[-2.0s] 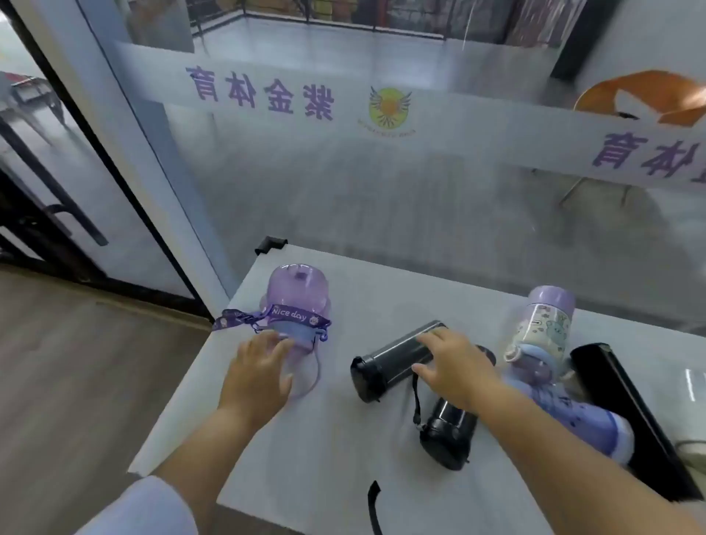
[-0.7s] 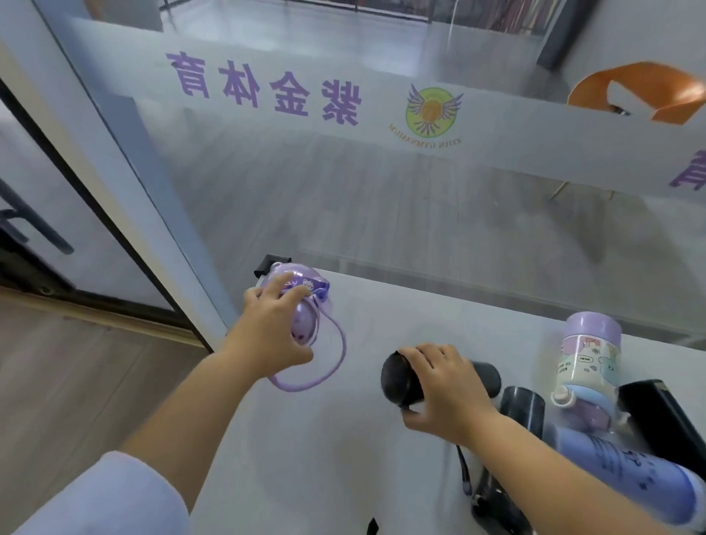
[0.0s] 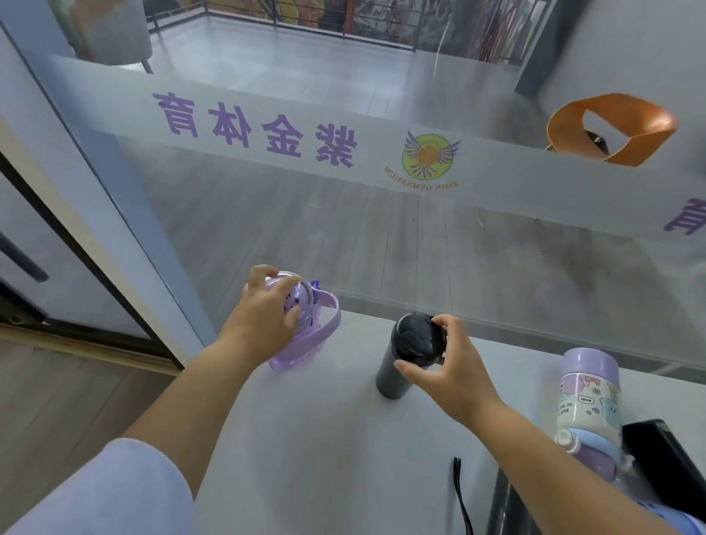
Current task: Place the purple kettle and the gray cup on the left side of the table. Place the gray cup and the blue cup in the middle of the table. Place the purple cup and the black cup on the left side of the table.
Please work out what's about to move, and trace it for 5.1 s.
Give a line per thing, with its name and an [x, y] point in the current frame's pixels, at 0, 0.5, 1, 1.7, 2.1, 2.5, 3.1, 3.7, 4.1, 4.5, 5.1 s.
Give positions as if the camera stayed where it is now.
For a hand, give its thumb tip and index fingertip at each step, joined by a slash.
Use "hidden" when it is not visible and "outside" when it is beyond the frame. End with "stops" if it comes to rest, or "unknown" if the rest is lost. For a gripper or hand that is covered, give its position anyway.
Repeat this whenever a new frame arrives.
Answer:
dark gray cup with black lid and strap: [511, 507] [511, 507] [511, 507] [515, 508] [515, 502] [523, 479] [547, 478] [619, 521] [686, 506] stops
lavender-blue cup with white lid: [667, 518] [667, 518] [667, 518] [617, 517] [602, 512] [595, 508] [654, 531] outside [656, 534] stops
tall black thermos: [669, 466] [669, 466] [669, 466] [669, 466] [669, 466] [669, 466] [669, 466] [669, 466] [669, 466] [669, 466] [685, 510]
left hand: [294, 306]/[299, 281] [290, 311]/[294, 294] [379, 428]/[375, 412] outside/[513, 529] outside/[502, 509] [544, 513]/[507, 442] [570, 489]/[530, 410] [605, 467]/[550, 421] [694, 446]/[640, 402] [658, 479]/[602, 427] [629, 473]/[583, 401]
right hand: [395, 364]/[425, 322] [405, 358]/[426, 317] [476, 419]/[480, 403] outside/[631, 489] outside/[651, 499] outside/[651, 496] outside/[672, 480] outside outside outside outside

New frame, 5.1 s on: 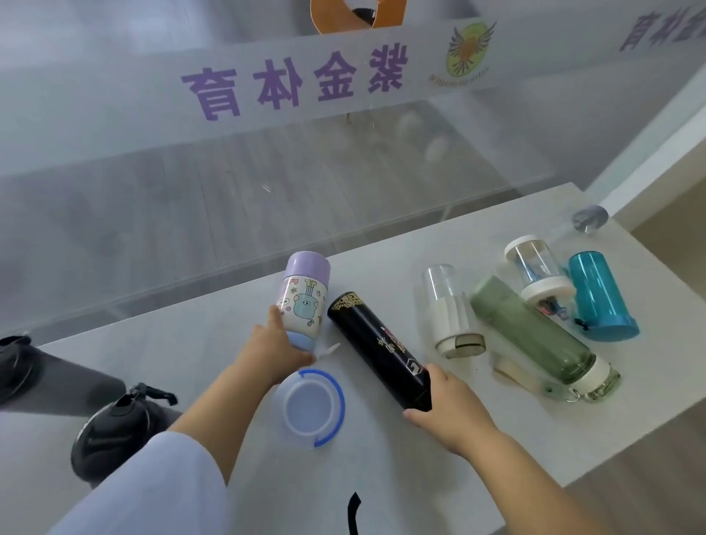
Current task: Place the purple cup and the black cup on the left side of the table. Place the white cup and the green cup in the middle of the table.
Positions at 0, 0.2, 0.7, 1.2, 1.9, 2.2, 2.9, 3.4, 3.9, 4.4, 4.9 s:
purple cartoon-print cup: [302, 302] [298, 295] [276, 306] [274, 308] [282, 312] stops
tall black thermos: [383, 352] [386, 340] [392, 322] [381, 323] [353, 326] stops
clear cup with off-white sleeve and lid: [451, 312] [451, 312] [451, 312] [451, 312] [451, 312] [451, 312] [454, 305] [450, 308] [451, 292] [471, 284] [471, 287]
green translucent bottle: [543, 338] [543, 338] [543, 338] [543, 338] [543, 338] [543, 338] [528, 334] [529, 331] [596, 297] [588, 300] [586, 303]
left hand: [316, 357]/[280, 312] [303, 342]/[273, 300] [283, 283]/[271, 245] [282, 305]/[266, 254] [402, 269]/[384, 232] [530, 296]/[507, 264] [507, 334]/[454, 304] [492, 334]/[445, 306] [487, 297]/[441, 265] [500, 283]/[477, 245] [503, 289]/[477, 255]
right hand: [404, 408]/[420, 377] [411, 385]/[425, 353] [390, 320]/[400, 284] [369, 326]/[374, 274] [484, 353]/[488, 310] [569, 377]/[569, 332] [576, 388]/[578, 344] [585, 382]/[590, 344] [631, 299]/[654, 254] [623, 311]/[615, 244] [621, 315]/[614, 234]

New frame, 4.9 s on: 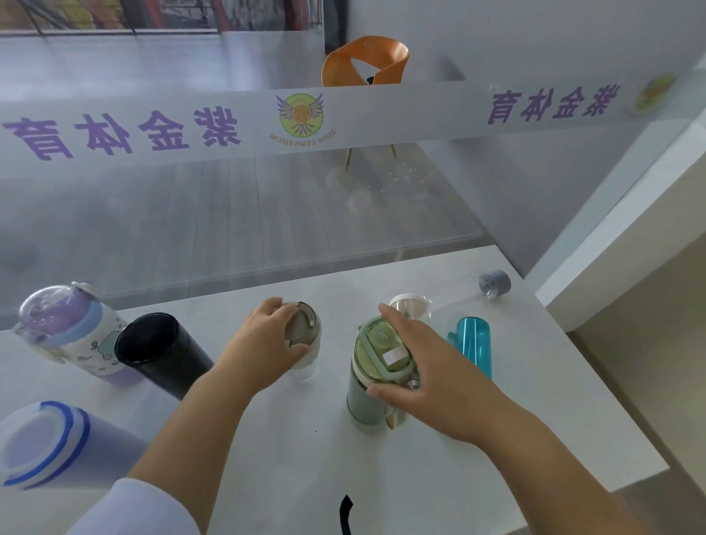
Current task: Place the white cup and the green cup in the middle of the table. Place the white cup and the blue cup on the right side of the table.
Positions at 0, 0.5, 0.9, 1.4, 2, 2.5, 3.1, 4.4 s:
clear cup with white decorated lid: [410, 308] [410, 308] [410, 308] [410, 308] [417, 330] [402, 329] [409, 333] [446, 340]
teal blue cup: [473, 345] [473, 345] [473, 345] [473, 345] [473, 345] [472, 368] [502, 367] [519, 334]
left hand: [310, 344]/[299, 306] [293, 396]/[285, 368] [323, 484]/[314, 449] [450, 487]/[429, 455] [481, 372]/[459, 343] [438, 347]/[406, 322] [445, 355]/[408, 324] [492, 319]/[462, 298]
right hand: [363, 385]/[375, 298] [399, 393]/[408, 344] [456, 506]/[466, 446] [560, 487]/[554, 437] [563, 395]/[546, 364] [495, 380]/[458, 348] [527, 401]/[501, 355] [545, 351]/[528, 322]

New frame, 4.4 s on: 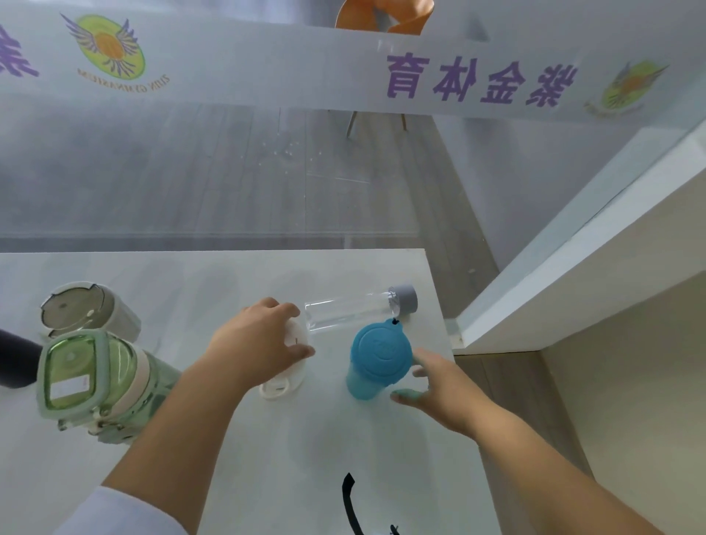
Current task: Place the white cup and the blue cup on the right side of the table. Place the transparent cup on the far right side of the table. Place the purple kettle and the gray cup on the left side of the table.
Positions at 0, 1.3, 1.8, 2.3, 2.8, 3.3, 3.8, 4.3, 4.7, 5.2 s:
transparent bottle with gray cap: [361, 309] [374, 267] [385, 253] [385, 256] [387, 255] [387, 255] [387, 255] [387, 255] hidden hidden
left hand: [316, 346]/[303, 312] [316, 296]/[303, 277] [314, 293]/[299, 272] [314, 293]/[299, 272] [314, 283]/[302, 253] [257, 321]/[240, 274] outside outside unknown
right hand: [387, 392]/[390, 351] [395, 279]/[407, 258] [389, 237]/[380, 207] [382, 245]/[376, 208] [406, 239]/[412, 199] [384, 320]/[382, 262] [211, 433]/[215, 346] outside outside outside

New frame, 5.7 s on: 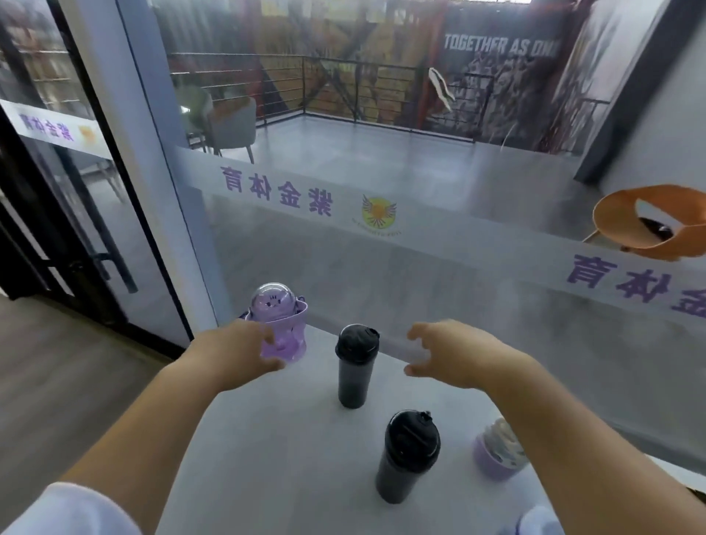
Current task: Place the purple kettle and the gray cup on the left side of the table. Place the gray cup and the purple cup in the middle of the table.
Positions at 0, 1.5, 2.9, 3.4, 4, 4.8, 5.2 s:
purple kettle with strap: [279, 322] [291, 315] [283, 313] stops
dark gray cup with black lid: [355, 365] [341, 333] [343, 321] stops
dark gray cup with black lid and strap: [406, 454] [406, 454] [406, 454] [411, 457] [416, 399] [400, 349] [399, 349]
purple cartoon-print cup: [502, 449] [502, 449] [502, 449] [502, 449] [512, 427] [476, 392] [457, 370]
left hand: [284, 357]/[276, 341] [284, 298]/[301, 273] [339, 346]/[343, 332] [434, 467]/[437, 419] [426, 408]/[434, 371] [411, 339]/[420, 312] [410, 339]/[414, 312]
right hand: [401, 364]/[406, 332] [332, 310]/[341, 295] [419, 337]/[435, 327] [511, 434]/[527, 418] [502, 402]/[542, 375] [479, 374]/[485, 350] [455, 350]/[464, 328]

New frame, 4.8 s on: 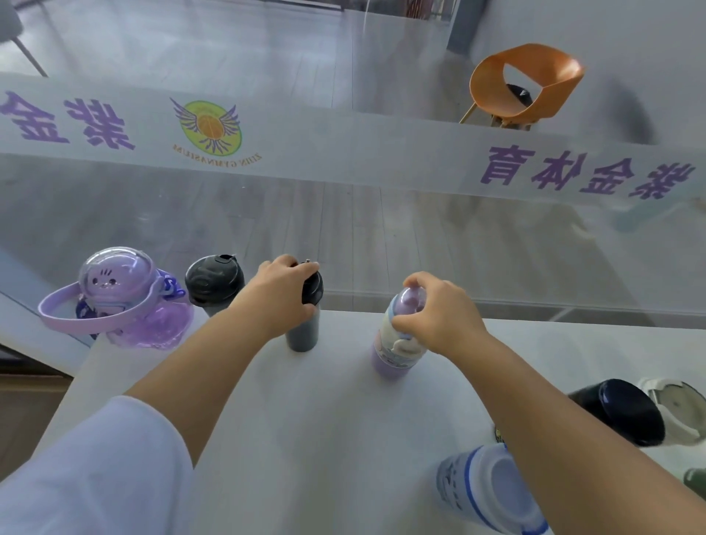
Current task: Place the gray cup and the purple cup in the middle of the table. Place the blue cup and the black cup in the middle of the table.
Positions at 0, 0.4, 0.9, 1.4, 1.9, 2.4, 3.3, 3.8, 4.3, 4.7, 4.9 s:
lavender-blue cup with white lid: [489, 489] [489, 489] [489, 489] [489, 489] [489, 489] [499, 479] [480, 372] [485, 330] [496, 327] [537, 343] [537, 343]
purple cartoon-print cup: [400, 333] [376, 315] [375, 316] [383, 308] stops
tall black thermos: [607, 414] [607, 414] [607, 414] [607, 414] [607, 414] [608, 448] [575, 381] [551, 335] [551, 329] [580, 341] [580, 341]
left hand: [314, 302]/[318, 261] [313, 303]/[310, 263] [313, 304]/[310, 262] [353, 313]/[341, 286] [508, 477]/[496, 419] outside/[558, 459] [512, 386]/[481, 330] [505, 334]/[478, 282] [506, 331]/[478, 278] [532, 332]/[510, 307] [569, 357]/[540, 337]
right hand: [401, 322]/[403, 288] [370, 300]/[375, 268] [364, 299]/[377, 257] [424, 312]/[440, 273] [588, 434]/[596, 392] [617, 450]/[620, 374] [576, 373]/[576, 326] [553, 325]/[556, 288] [553, 321]/[552, 270] [635, 327]/[627, 282] [705, 363]/[694, 313]

